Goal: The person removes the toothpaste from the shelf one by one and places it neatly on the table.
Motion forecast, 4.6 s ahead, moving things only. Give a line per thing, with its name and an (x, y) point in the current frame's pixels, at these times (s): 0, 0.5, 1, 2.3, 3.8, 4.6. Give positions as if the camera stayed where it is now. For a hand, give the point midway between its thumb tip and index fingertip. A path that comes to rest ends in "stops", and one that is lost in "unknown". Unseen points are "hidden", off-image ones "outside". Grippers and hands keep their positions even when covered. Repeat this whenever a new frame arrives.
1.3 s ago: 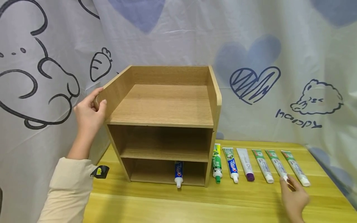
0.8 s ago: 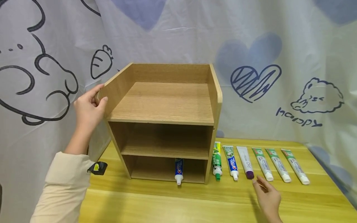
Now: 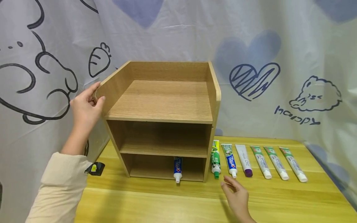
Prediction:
right hand: (219, 176) (202, 177) (189, 175) (177, 172) (178, 170) (182, 173)

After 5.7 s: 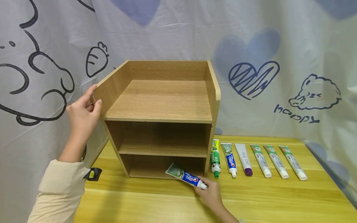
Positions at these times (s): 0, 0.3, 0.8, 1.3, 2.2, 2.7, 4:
blue and green Crest toothpaste tube: (185, 176) (188, 180) (196, 183) (207, 182) (230, 184) (246, 183) (279, 169)
right hand: (194, 179) (198, 181) (206, 181) (217, 180) (241, 181) (256, 182) (290, 175)

